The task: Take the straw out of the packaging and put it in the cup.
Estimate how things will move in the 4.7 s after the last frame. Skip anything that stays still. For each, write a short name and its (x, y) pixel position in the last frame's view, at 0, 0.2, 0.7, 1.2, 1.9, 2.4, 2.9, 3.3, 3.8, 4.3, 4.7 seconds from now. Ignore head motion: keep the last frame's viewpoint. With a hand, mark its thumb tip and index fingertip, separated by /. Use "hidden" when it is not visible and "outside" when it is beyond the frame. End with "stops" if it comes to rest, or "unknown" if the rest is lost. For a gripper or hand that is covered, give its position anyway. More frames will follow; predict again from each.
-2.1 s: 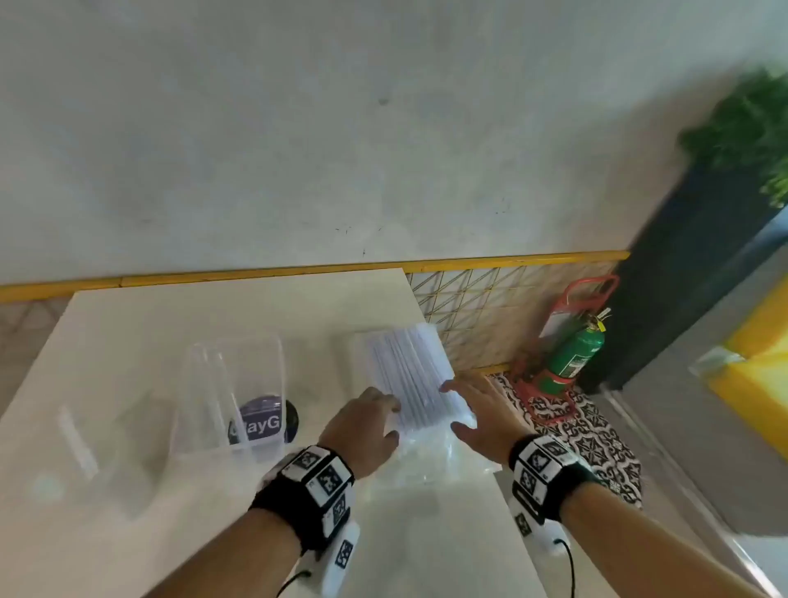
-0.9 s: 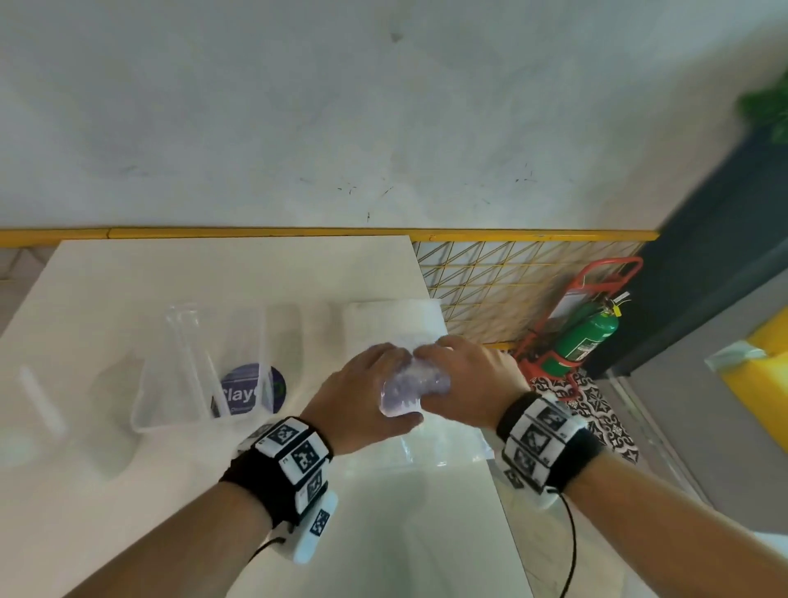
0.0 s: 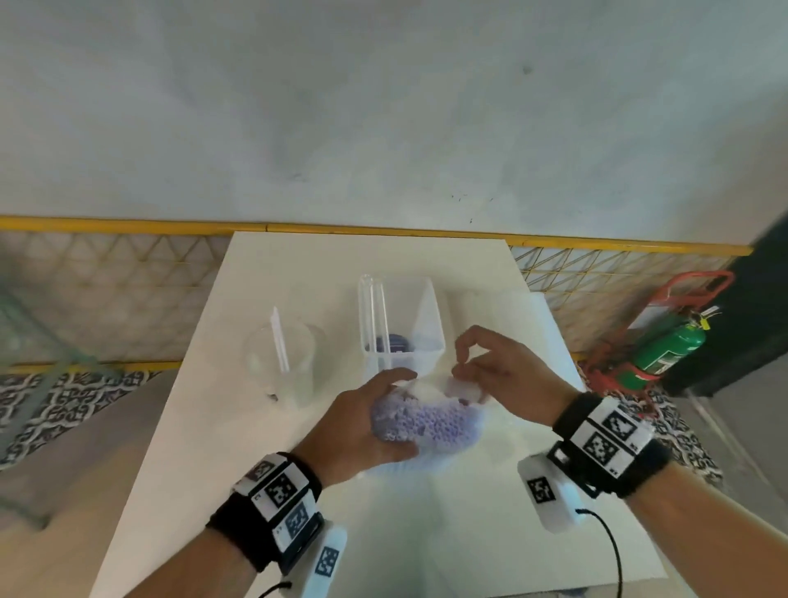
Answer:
plastic pack of white straws: (426, 424) (398, 438) (405, 441) (405, 451) (405, 448) (395, 445) (393, 448) (365, 443) (301, 445) (269, 441) (252, 438)
left hand: (423, 452)/(419, 377) (390, 439)/(382, 382) (377, 445)/(386, 411) (369, 430)/(385, 397) (401, 483)/(391, 412) (392, 492)/(378, 416) (404, 486)/(388, 447) (381, 475)/(356, 441) (312, 481)/(296, 443) (281, 480)/(268, 444) (264, 477)/(251, 441)
right hand: (460, 367)/(467, 367) (460, 390)/(442, 404) (446, 392)/(407, 383) (468, 438)/(416, 404) (412, 488)/(404, 417) (401, 486)/(403, 450) (399, 497)/(387, 449) (410, 456)/(396, 410) (334, 442)/(327, 419) (293, 430)/(293, 415) (263, 426)/(264, 396)

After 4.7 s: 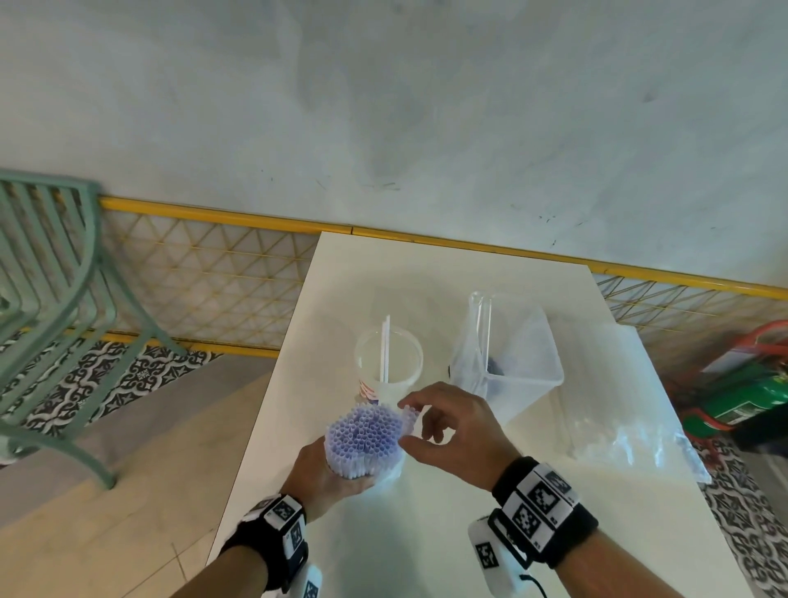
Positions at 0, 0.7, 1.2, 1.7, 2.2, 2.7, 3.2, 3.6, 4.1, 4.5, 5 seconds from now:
plastic pack of white straws: (366, 443) (358, 441) (358, 438) (349, 436) (339, 428) (347, 433) (347, 435) (344, 433) (345, 435) (344, 435) (325, 429)
small bunch of white straws: (409, 419) (407, 413) (408, 401) (415, 353) (394, 314) (384, 343) (384, 343) (384, 343) (384, 343) (384, 343) hidden
small bunch of white straws: hidden hidden hidden hidden hidden hidden hidden (387, 404) (386, 391) (387, 376) (402, 297)
left hand: (377, 483)/(363, 445) (372, 484)/(357, 441) (368, 483)/(354, 439) (357, 478)/(341, 439) (345, 469)/(329, 432) (352, 476)/(337, 437) (354, 474)/(338, 436) (358, 469)/(339, 431) (359, 470)/(340, 432) (354, 471)/(337, 435) (334, 463)/(317, 433)
right hand: (403, 438)/(403, 407) (385, 429)/(395, 404) (382, 406)/(394, 417) (407, 331)/(412, 341) (379, 292)/(400, 307) (382, 305)/(405, 316) (366, 404)/(391, 418) (366, 431)/(369, 390) (361, 397)/(365, 389) (357, 386)/(379, 394) (382, 277)/(420, 290)

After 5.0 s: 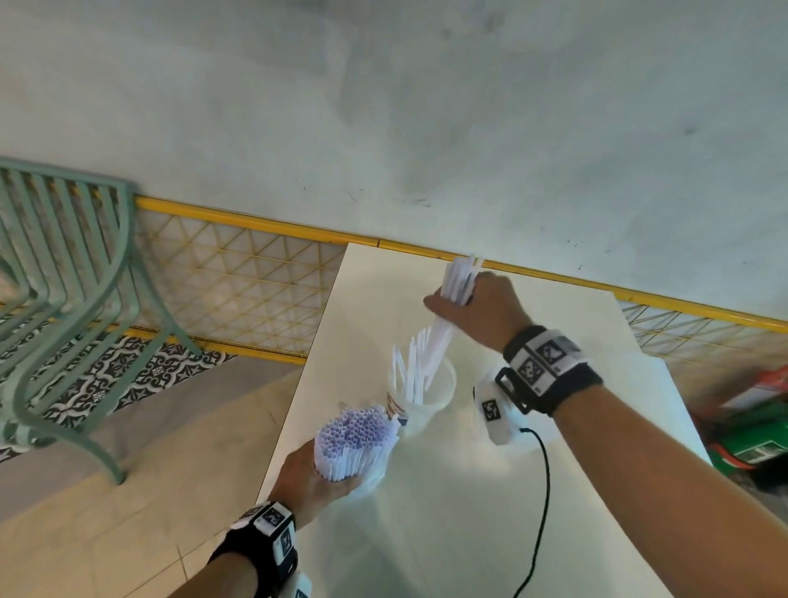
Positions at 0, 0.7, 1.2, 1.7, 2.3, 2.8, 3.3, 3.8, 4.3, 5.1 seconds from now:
small bunch of white straws: hidden hidden hidden hidden (396, 402) (397, 396) (412, 367) (452, 295) hidden hidden
right hand: (427, 300)/(463, 315) (374, 364)/(401, 308) (413, 338)/(411, 328) (375, 399)/(387, 415) (381, 407)/(389, 407) (373, 406)/(378, 404) (391, 361)/(401, 362) (434, 283)/(440, 289) (415, 344)/(449, 297) (412, 336)/(413, 333)

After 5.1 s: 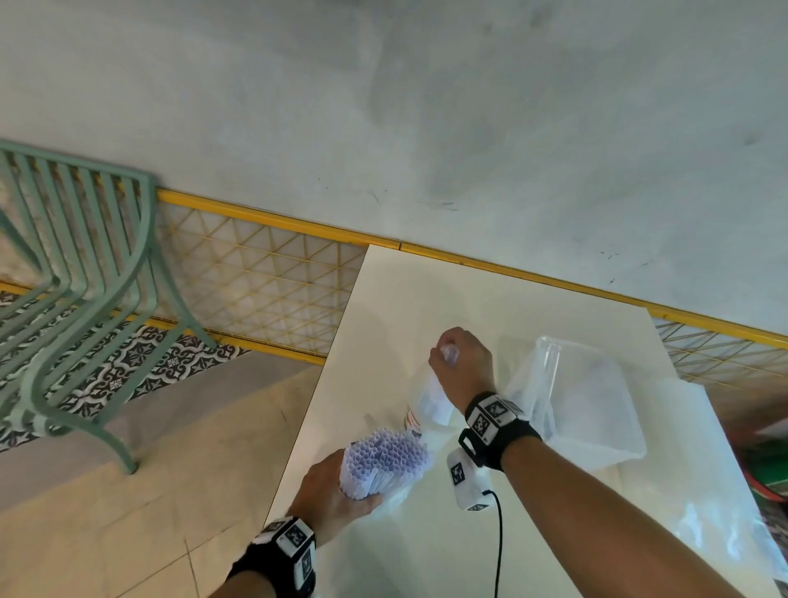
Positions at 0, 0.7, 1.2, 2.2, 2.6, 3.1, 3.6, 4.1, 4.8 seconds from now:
small bunch of white straws: hidden hidden (428, 440) (458, 380) (461, 373) hidden hidden hidden hidden
right hand: (437, 353)/(439, 349) (411, 422)/(405, 407) (407, 454)/(408, 418) (452, 349)/(458, 352) (448, 352)/(461, 347) (431, 404)/(486, 344) (427, 356)/(432, 345) (464, 348)/(446, 331) (425, 462)/(420, 440)

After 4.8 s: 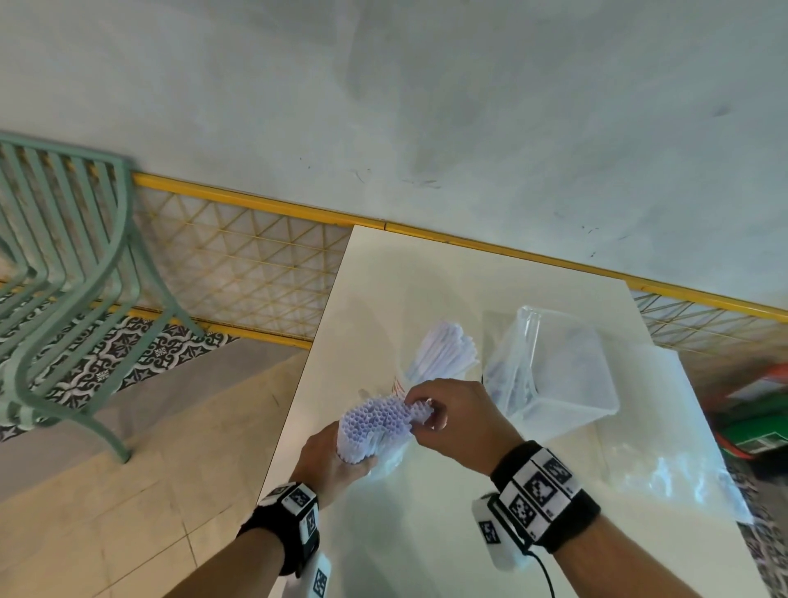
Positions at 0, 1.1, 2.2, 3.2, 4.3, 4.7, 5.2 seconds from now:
small bunch of white straws: (420, 412) (428, 381) (467, 301) hidden hidden hidden hidden
small bunch of white straws: hidden hidden hidden hidden (414, 406) (414, 400) (422, 373)
right hand: (411, 425)/(406, 405) (415, 384)/(415, 380) (480, 261)/(479, 269) (438, 369)/(406, 342) (405, 415)/(401, 399) (400, 406)/(398, 393) (408, 379)/(428, 387)

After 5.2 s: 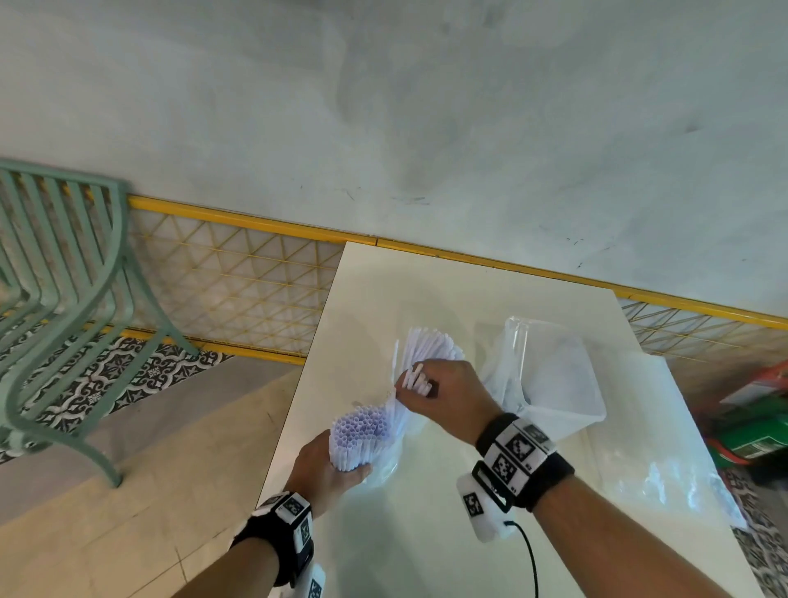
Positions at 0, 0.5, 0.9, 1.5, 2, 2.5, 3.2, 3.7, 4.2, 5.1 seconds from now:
small bunch of white straws: (412, 385) (423, 375) (435, 361) (453, 307) (440, 339) (459, 314) hidden hidden hidden hidden
right hand: (399, 391)/(419, 398) (427, 357)/(450, 368) (437, 341)/(452, 350) (463, 273)/(465, 274) (442, 319)/(448, 315) (459, 283)/(469, 244) (386, 356)/(410, 309) (423, 327)/(410, 316) (405, 424)/(374, 390) (380, 440)/(381, 422)

